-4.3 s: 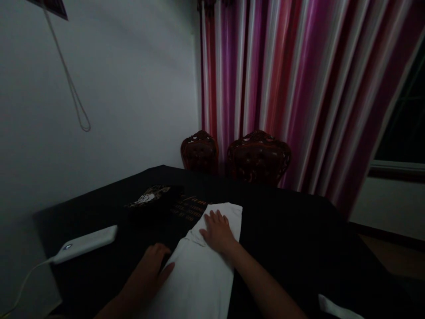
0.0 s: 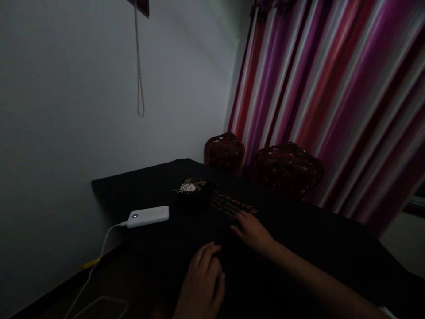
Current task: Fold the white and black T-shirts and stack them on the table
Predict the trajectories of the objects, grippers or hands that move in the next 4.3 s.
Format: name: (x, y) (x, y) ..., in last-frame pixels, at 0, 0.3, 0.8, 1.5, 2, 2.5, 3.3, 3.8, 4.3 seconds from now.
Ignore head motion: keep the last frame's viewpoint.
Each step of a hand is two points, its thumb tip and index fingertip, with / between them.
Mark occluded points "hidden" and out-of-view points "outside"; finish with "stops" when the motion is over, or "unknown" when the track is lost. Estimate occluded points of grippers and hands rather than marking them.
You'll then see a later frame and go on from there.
black printed T-shirt: (194, 188) (191, 188) (206, 163) (266, 272) (290, 295) (318, 315) (286, 252) (288, 201) (264, 228)
left hand: (220, 282)/(227, 278) (213, 270)/(214, 263) (222, 280)/(216, 259) (225, 275)/(227, 261) (250, 259)/(245, 267) outside (245, 123)/(240, 128) unknown
right hand: (233, 226)/(233, 222) (192, 196)/(195, 192) (217, 162)/(216, 163) outside/(297, 316) outside/(364, 313) (334, 312)/(322, 294) unknown

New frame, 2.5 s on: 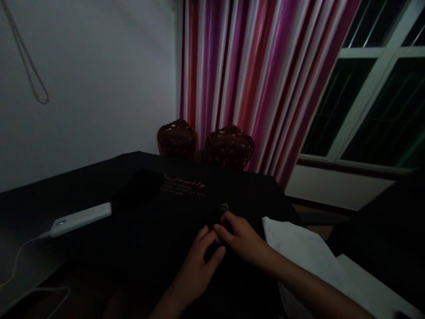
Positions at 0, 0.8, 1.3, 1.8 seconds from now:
black printed T-shirt: (226, 235) (202, 212) (193, 167) (208, 193)
left hand: (219, 249)/(219, 243) (121, 107)/(124, 112) unknown

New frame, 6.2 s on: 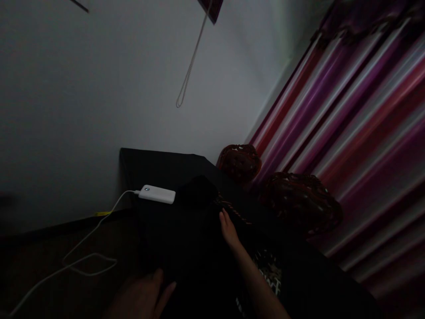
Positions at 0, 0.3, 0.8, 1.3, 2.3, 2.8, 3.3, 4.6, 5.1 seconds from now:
black printed T-shirt: (229, 275) (233, 278) (241, 277) (244, 282) (246, 290) (235, 309) outside outside outside
left hand: (170, 284)/(167, 281) (202, 235)/(196, 238) (224, 212)/(219, 208) (221, 216)/(210, 213) (205, 289)/(198, 279) outside/(182, 304) (216, 284)/(213, 263) (228, 296)/(208, 283) unknown
right hand: (220, 213)/(222, 209) (239, 238)/(242, 228) outside/(244, 285) outside/(250, 287) unknown

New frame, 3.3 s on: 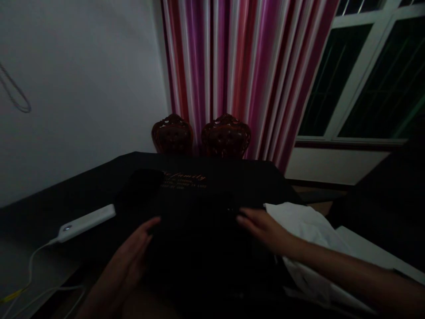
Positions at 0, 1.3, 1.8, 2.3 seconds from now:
black printed T-shirt: (203, 244) (221, 233) (223, 216) (316, 236)
left hand: (150, 236)/(157, 225) (190, 231)/(179, 236) unknown
right hand: (241, 222)/(241, 228) (248, 206)/(254, 206) (240, 198)/(241, 200) (378, 241)/(384, 235)

